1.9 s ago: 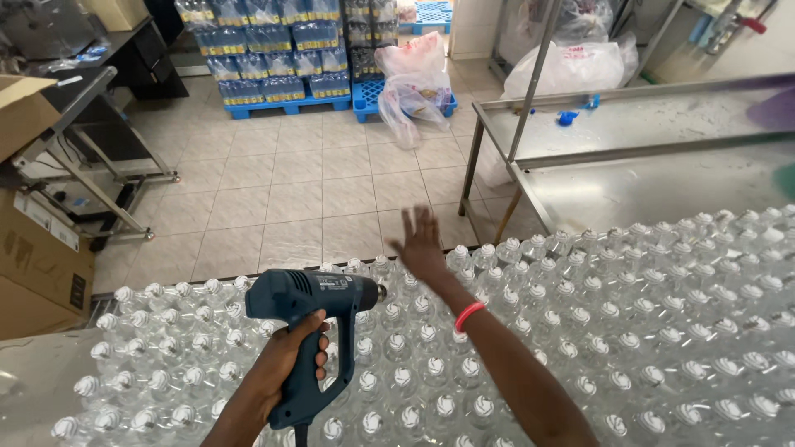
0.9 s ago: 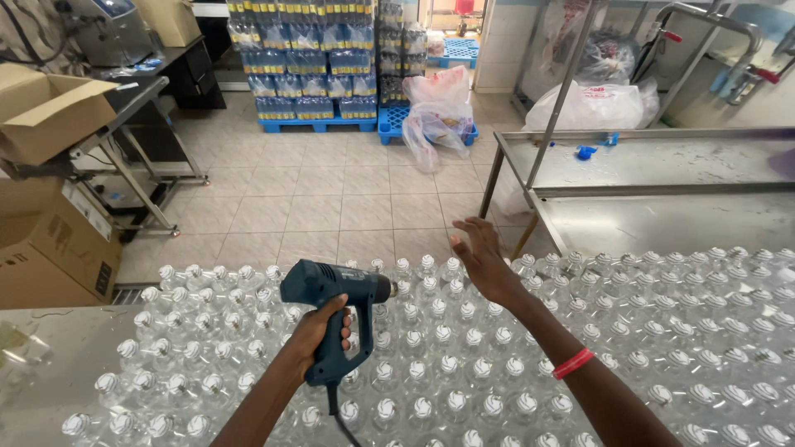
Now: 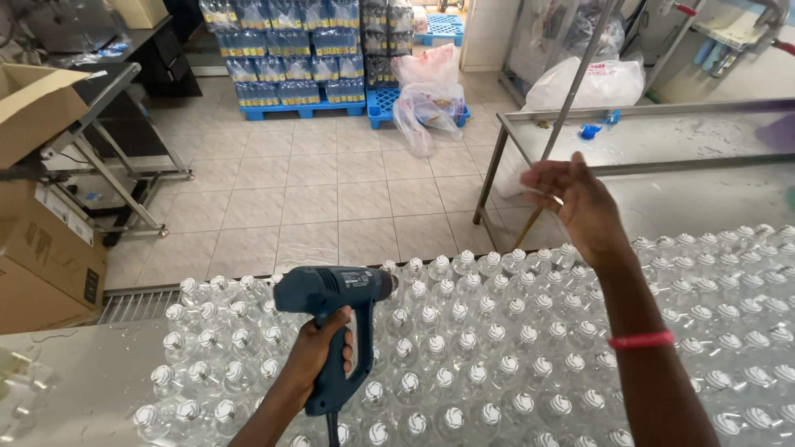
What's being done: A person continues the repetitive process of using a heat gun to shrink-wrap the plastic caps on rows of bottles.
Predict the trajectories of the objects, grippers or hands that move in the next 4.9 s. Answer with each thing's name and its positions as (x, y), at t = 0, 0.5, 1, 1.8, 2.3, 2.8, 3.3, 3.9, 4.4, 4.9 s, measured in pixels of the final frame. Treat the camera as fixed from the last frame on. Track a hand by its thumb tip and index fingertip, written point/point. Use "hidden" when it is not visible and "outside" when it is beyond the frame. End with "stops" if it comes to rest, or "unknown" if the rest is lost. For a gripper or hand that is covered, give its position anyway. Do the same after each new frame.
dark blue corded heat gun: (333, 310) (349, 312) (327, 313) (315, 319) (282, 330) (263, 340) (285, 336) (212, 371) (237, 356) (208, 364)
left hand: (351, 316)/(352, 341) (365, 313)/(367, 334) (347, 314)/(349, 334) (334, 318)/(338, 341) (299, 331)/(306, 347) (280, 342)/(285, 361) (306, 337)/(310, 364) (229, 370)/(236, 395) (251, 351)/(259, 366) (220, 366)/(231, 383)
right hand: (579, 165)/(536, 176) (540, 193)/(494, 216) (426, 222)/(433, 205) (476, 206)/(464, 196) (391, 225)/(402, 207) (458, 215)/(447, 195) (567, 200)/(506, 224) (332, 251)/(355, 217) (398, 190)/(382, 192) (294, 246)/(313, 216)

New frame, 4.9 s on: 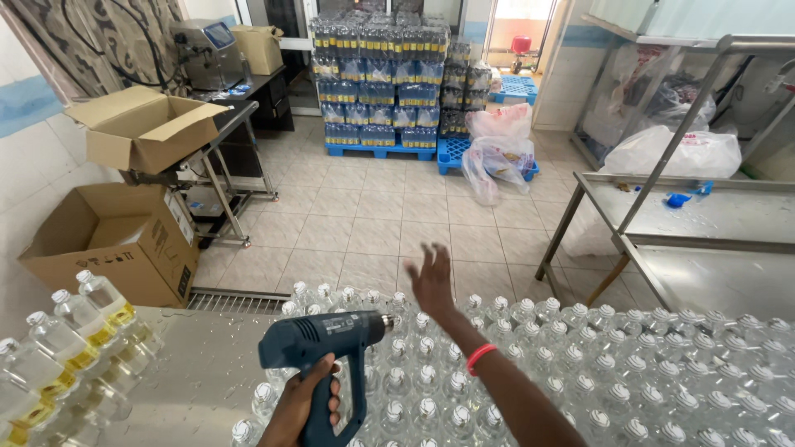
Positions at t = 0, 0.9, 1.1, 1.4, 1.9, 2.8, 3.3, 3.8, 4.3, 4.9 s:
dark blue corded heat gun: (324, 359) (284, 368) (290, 368) (295, 370) (301, 364) (249, 441) hidden outside (150, 311) (251, 343)
left hand: (335, 362)/(340, 380) (305, 364)/(314, 392) (303, 366)/(312, 383) (308, 367)/(317, 381) (318, 363)/(327, 391) (249, 431)/outside unknown
right hand: (404, 268)/(420, 245) (409, 266)/(410, 250) (382, 269)/(386, 258) (353, 277)/(363, 259) (358, 256)/(367, 240) unknown

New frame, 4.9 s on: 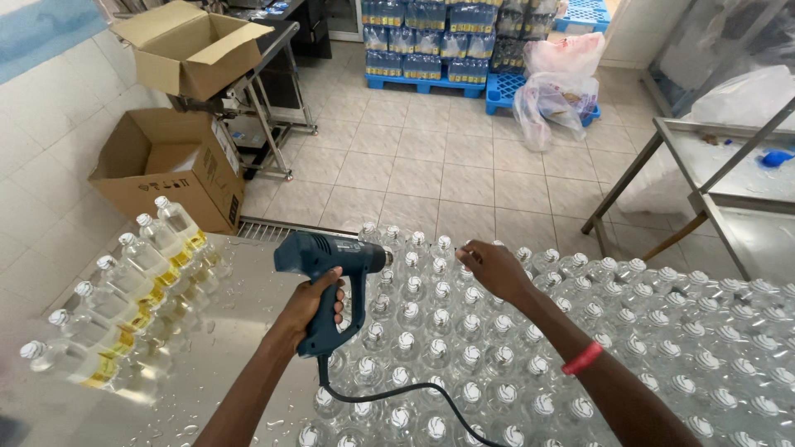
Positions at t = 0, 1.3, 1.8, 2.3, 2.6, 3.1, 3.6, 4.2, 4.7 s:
dark blue corded heat gun: (329, 276) (286, 283) (282, 290) (281, 280) (265, 294) (298, 250) (300, 245) (278, 260) (318, 231)
left hand: (343, 278)/(346, 293) (303, 281)/(311, 297) (296, 283)/(304, 299) (296, 277)/(305, 291) (273, 287)/(286, 303) (312, 246)/(318, 261) (318, 242)/(322, 260) (294, 259)/(304, 274) (334, 229)/(338, 252)
right hand: (459, 262)/(461, 265) (348, 223)/(363, 196) (358, 204)/(377, 180) (352, 189)/(364, 186) (327, 216)/(340, 191) (390, 147)/(384, 166) (356, 154)/(362, 170) (341, 195)/(361, 183) (419, 142)/(415, 166)

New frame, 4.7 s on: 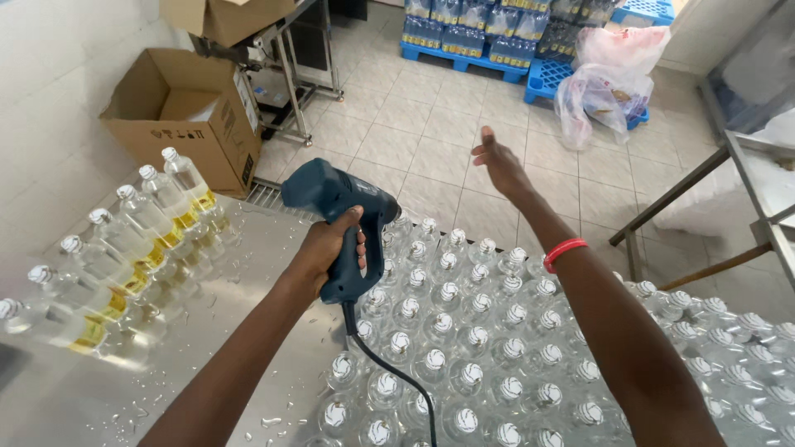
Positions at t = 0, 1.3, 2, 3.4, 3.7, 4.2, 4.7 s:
dark blue corded heat gun: (344, 217) (340, 230) (400, 236) (428, 245) (437, 242) (396, 241) (460, 245)
left hand: (363, 216)/(366, 246) (363, 233)/(366, 258) (423, 241)/(419, 264) (448, 250)/(446, 272) (456, 249)/(453, 270) (425, 246)/(424, 281) (482, 254)/(475, 280)
right hand: (479, 121)/(463, 150) (412, 166)/(424, 161) (524, 136)/(501, 169) (553, 162)/(524, 190) (566, 158)/(532, 186) (461, 207)/(482, 188) (660, 153)/(595, 171)

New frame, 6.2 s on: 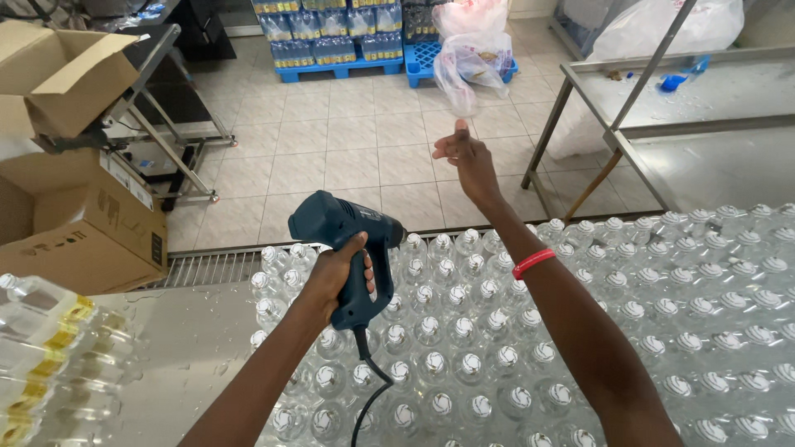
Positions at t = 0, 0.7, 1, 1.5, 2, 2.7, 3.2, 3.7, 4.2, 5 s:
dark blue corded heat gun: (348, 243) (319, 248) (288, 257) (380, 237) (402, 224) (410, 215) (352, 224) (296, 261) (52, 218) (418, 246)
left hand: (371, 244)/(374, 269) (344, 248)/(343, 271) (319, 258)/(320, 281) (403, 246)/(398, 266) (425, 232)/(421, 258) (434, 225)/(425, 253) (378, 229)/(372, 254) (322, 260)/(322, 287) outside/(144, 218) (445, 240)/(438, 276)
right hand: (461, 127)/(433, 148) (397, 176)/(399, 169) (399, 159)/(401, 158) (526, 139)/(488, 166) (515, 146)/(480, 170) (536, 149)/(501, 171) (452, 159)/(446, 156) (548, 149)/(523, 148) outside outside

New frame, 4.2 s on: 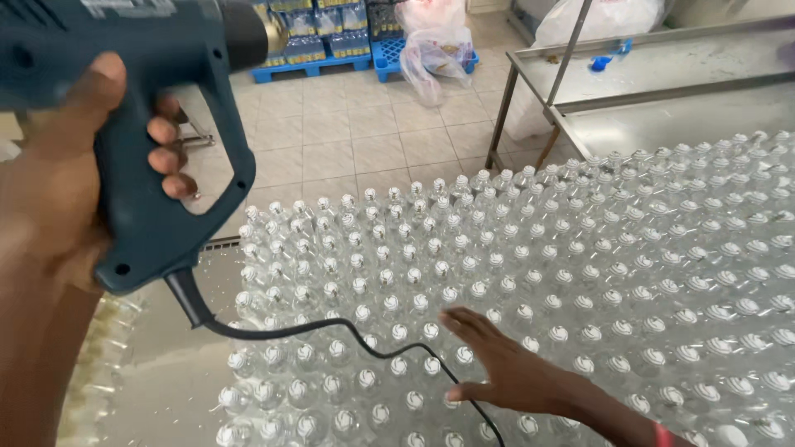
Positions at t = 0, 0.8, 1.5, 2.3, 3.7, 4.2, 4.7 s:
dark blue corded heat gun: (143, 93) (331, 139) (360, 204) (357, 203) (383, 181) (393, 182) (419, 172)
left hand: (118, 81)/(176, 108) (347, 136)/(350, 164) (371, 200)/(375, 218) (374, 200)/(376, 218) (404, 181)/(402, 201) (412, 181)/(412, 200) (438, 172)/(434, 192)
right hand: (451, 394)/(443, 317) (518, 339)/(506, 327) (513, 252)/(506, 236) (417, 104)/(411, 108) (436, 125)/(433, 119) (472, 89)/(454, 111) (485, 103)/(468, 125)

